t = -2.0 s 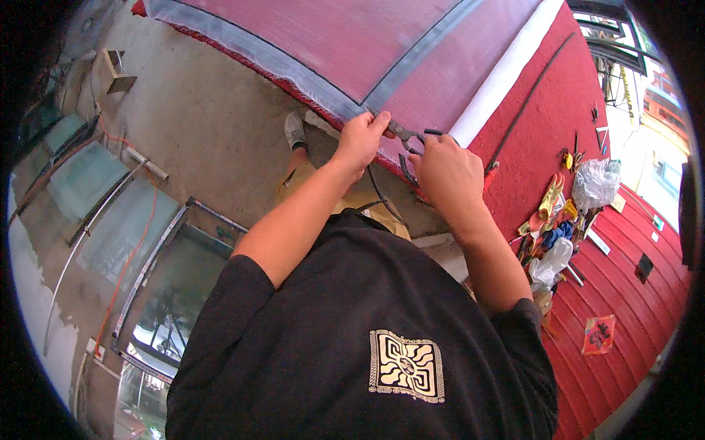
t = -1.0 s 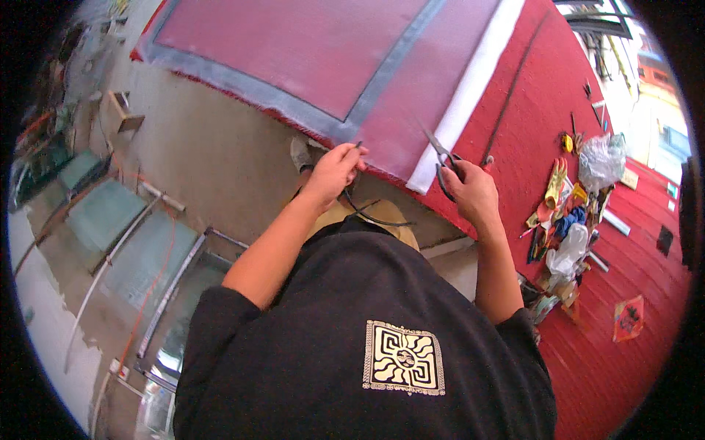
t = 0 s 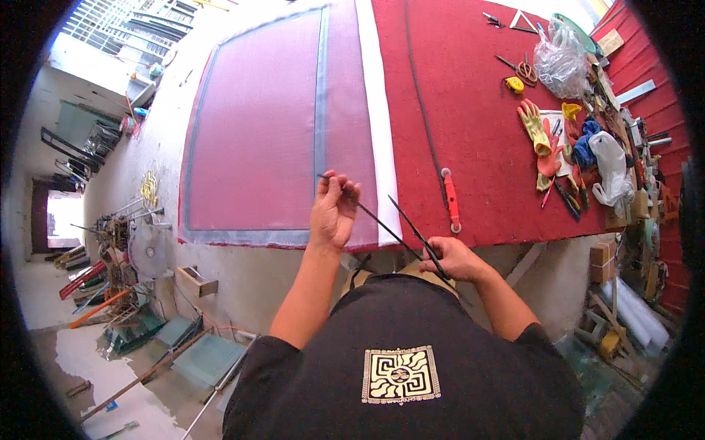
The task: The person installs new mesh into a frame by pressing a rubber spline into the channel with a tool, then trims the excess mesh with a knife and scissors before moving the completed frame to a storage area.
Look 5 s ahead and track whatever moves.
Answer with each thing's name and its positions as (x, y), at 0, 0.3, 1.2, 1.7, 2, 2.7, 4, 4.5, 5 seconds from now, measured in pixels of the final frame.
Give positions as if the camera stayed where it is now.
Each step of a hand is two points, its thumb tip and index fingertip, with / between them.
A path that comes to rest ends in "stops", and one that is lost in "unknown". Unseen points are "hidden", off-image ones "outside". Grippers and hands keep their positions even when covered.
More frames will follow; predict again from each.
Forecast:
black-handled scissors: (423, 242) (466, 197) (424, 169) (345, 237) (351, 276) (356, 295) (324, 272) stops
short black rubber spline: (384, 227) (469, 249) (450, 171) stops
left hand: (331, 180)/(333, 174) (315, 200)/(315, 192) (294, 286)/(297, 282) (270, 258)/(275, 256) (277, 244)/(279, 237) (297, 259)/(302, 237) (307, 245)/(307, 244) stops
right hand: (420, 266)/(427, 261) (456, 205)/(460, 199) (419, 176)/(429, 172) (338, 247)/(352, 249) (340, 279)/(354, 282) (350, 302)/(365, 308) (313, 277)/(330, 290) (312, 274)/(332, 289) (311, 277)/(327, 291)

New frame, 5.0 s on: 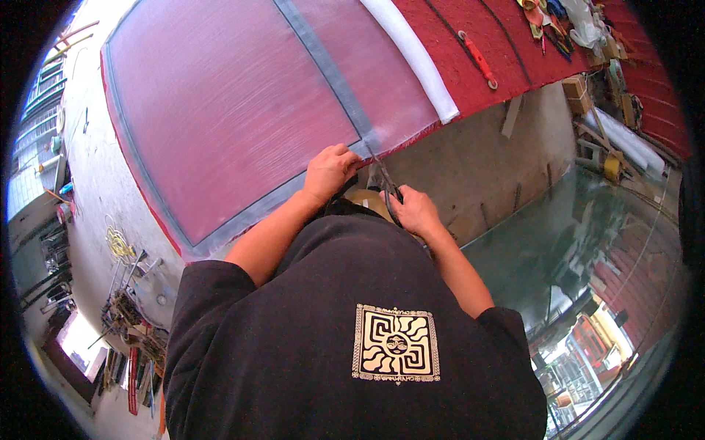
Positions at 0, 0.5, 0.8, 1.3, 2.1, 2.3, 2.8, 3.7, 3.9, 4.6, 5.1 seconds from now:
black-handled scissors: (387, 181) (386, 180) (386, 182) (380, 177) (382, 177) (385, 178) (383, 171) (385, 188) (391, 190) (375, 136) (374, 131)
left hand: (357, 165)/(357, 160) (356, 165)/(356, 160) (356, 164)/(356, 161) (354, 164)/(354, 162) (354, 163)/(353, 161) (353, 163)/(352, 161) (355, 165)/(354, 160) (391, 151)/(391, 146) (394, 153)/(395, 148) (405, 145)/(403, 144) (408, 142)/(407, 142)
right hand: (383, 194)/(399, 200) (379, 187)/(397, 197) (381, 192)/(400, 203) (374, 189)/(395, 197) (374, 183)/(394, 194) (375, 187)/(397, 195) (375, 180)/(398, 187) (379, 184)/(397, 180) (384, 182)/(399, 181) (390, 179)/(401, 180) (387, 171)/(395, 162)

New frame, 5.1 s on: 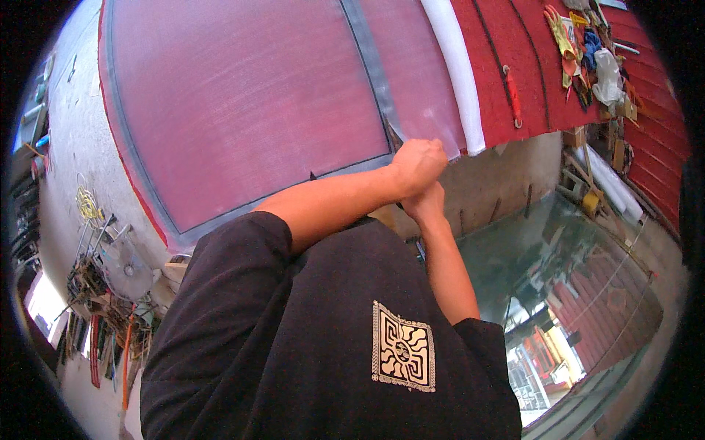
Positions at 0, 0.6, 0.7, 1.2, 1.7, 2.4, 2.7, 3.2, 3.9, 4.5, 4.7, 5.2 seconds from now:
black-handled scissors: (395, 141) (387, 112) (384, 103) (367, 55) (348, 13) (353, 11) (350, 6) outside outside outside outside outside
roll of white mesh: (454, 46) (454, 46) (454, 46) (454, 46) outside outside outside outside outside outside outside outside
left hand: (431, 163)/(430, 162) (450, 156)/(449, 156) (459, 155)/(459, 155) (491, 152)/(489, 153) (513, 168)/(515, 166) (434, 76)/(413, 73) (429, 55)/(422, 62) (428, 66)/(428, 63) (422, 71)/(423, 70) (422, 73)/(419, 72) (423, 79)/(421, 75) (423, 79)/(420, 79)
right hand: (402, 185)/(409, 176) (375, 131)/(405, 142) (374, 119)/(402, 133) (355, 66)/(387, 84) (333, 19)/(366, 42) (339, 13)/(372, 33) (339, 13)/(375, 30) outside/(358, 3) outside outside outside outside

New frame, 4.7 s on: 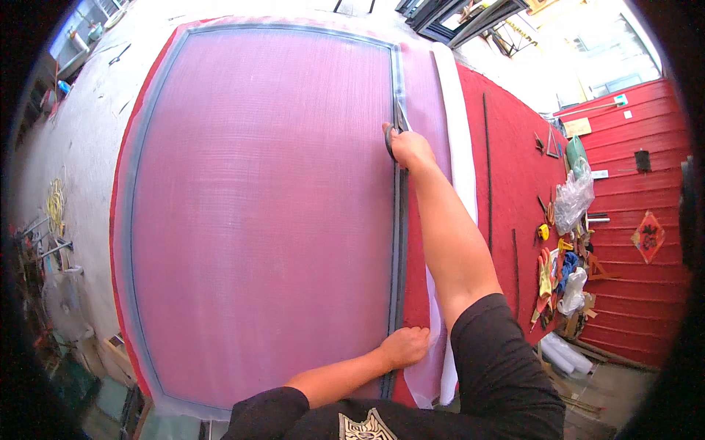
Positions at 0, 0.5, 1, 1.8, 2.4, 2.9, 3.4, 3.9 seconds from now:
black-handled scissors: (398, 121) (395, 90) (396, 70) (395, 63) (396, 57) (400, 68) (402, 70) (405, 65)
roll of white mesh: (464, 176) (460, 143) (455, 109) (450, 98) (448, 91) (447, 184) (450, 195) (451, 184)
left hand: (423, 348)/(422, 342) (424, 349)/(421, 346) (424, 351)/(427, 342) (425, 353)/(433, 336) stops
right hand: (389, 125)/(399, 153) (386, 91)/(396, 114) (381, 65)/(396, 91) (384, 63)/(397, 86) (382, 56)/(397, 78) (388, 68)/(404, 88) (394, 73)/(416, 85) (410, 75)/(419, 72)

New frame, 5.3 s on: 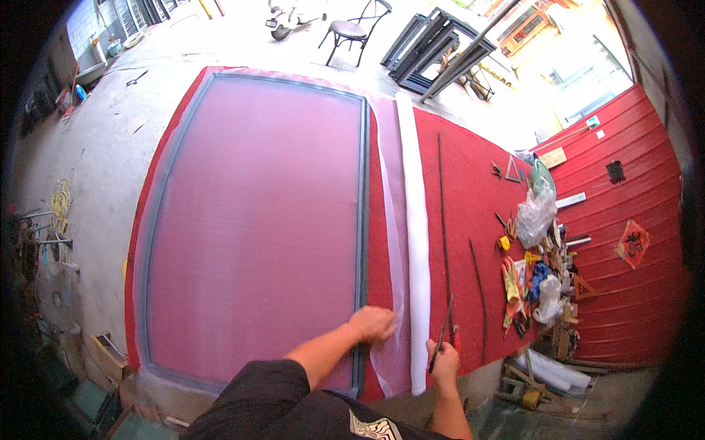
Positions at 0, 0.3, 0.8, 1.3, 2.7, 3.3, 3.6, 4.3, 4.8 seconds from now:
black-handled scissors: (438, 345) (410, 383) (419, 410) (369, 377) (367, 377) (367, 379) (366, 379) (353, 380) (347, 382)
roll of white mesh: (418, 231) (424, 240) (438, 299) (429, 315) stops
left hand: (397, 328)/(392, 320) (409, 340)/(400, 313) (406, 390)/(413, 380) (365, 402)/(361, 392) (346, 381)/(346, 384) (346, 382)/(347, 385) (346, 384)/(347, 385) (352, 390)/(349, 390) (349, 397)/(349, 398)
right hand: (429, 343)/(433, 351) (395, 385)/(401, 390) (401, 415)/(409, 407) (365, 394)/(380, 383) (379, 385)/(387, 372) (380, 387)/(388, 376) (378, 385)/(386, 375) (364, 386)/(371, 375) (360, 387)/(367, 377)

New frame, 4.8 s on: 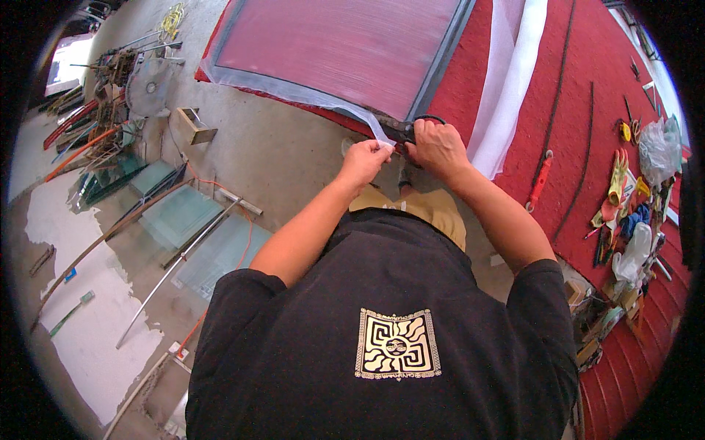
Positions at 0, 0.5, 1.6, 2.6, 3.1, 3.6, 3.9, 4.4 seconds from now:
black-handled scissors: (399, 128) (393, 125) (341, 100) (281, 80) (257, 74) (241, 69) stops
narrow strip of mesh: (306, 97) (306, 96) (299, 93) (285, 102) (281, 105) (279, 108) (280, 107) (270, 107)
left hand: (392, 148)/(391, 154) (394, 147)/(390, 156) (384, 165)/(379, 168) (375, 190)/(366, 191) (368, 207)/(368, 202) (359, 221)/(365, 216) (357, 222)/(369, 214) (345, 213)/(353, 204)
right hand: (409, 145)/(424, 134) (403, 142)/(417, 131) (352, 114)/(362, 100) (291, 89)/(302, 76) (265, 82)/(276, 69) (249, 77)/(258, 66) stops

